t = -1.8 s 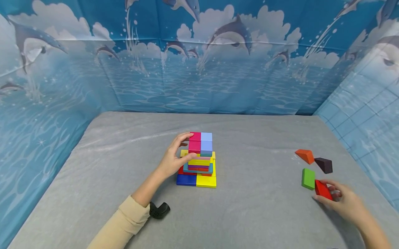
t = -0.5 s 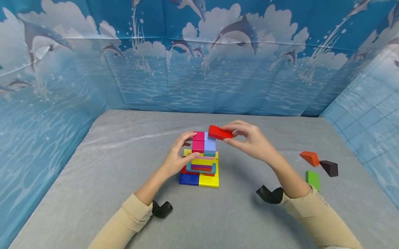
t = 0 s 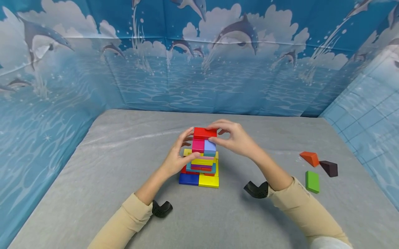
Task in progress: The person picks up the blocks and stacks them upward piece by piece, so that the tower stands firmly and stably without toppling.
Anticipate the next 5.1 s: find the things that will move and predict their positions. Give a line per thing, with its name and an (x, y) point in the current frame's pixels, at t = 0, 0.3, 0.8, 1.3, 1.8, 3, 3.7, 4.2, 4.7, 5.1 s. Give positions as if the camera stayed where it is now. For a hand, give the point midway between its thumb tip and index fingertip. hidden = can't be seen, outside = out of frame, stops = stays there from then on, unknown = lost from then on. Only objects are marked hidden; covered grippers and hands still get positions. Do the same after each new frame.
green rectangular block: (312, 181) (312, 181) (312, 181) (312, 181) (308, 181) (223, 146) (205, 143) stops
right hand: (214, 135) (213, 135) (240, 130) (315, 163) (314, 177) (237, 148) (217, 144) (217, 140) (217, 140) (240, 135)

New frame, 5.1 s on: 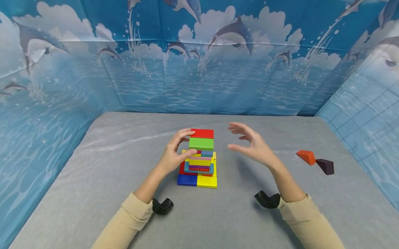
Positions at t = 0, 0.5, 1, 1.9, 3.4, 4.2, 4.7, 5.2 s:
orange triangular block: (306, 156) (306, 156) (301, 153) (205, 130) stops
dark brown triangular block: (325, 166) (325, 166) (325, 166) (325, 166) (324, 166) (265, 138) (209, 142) (202, 142)
right hand: (237, 134) (305, 149) (308, 152) (214, 130) (327, 159) (276, 142) (219, 146) (209, 144)

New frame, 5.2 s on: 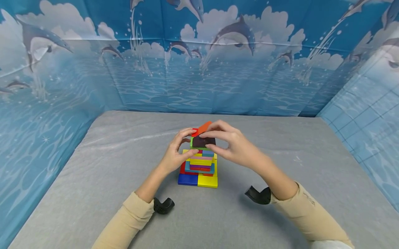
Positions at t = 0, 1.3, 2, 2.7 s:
right hand: (211, 143) (215, 128) (214, 127) (209, 135)

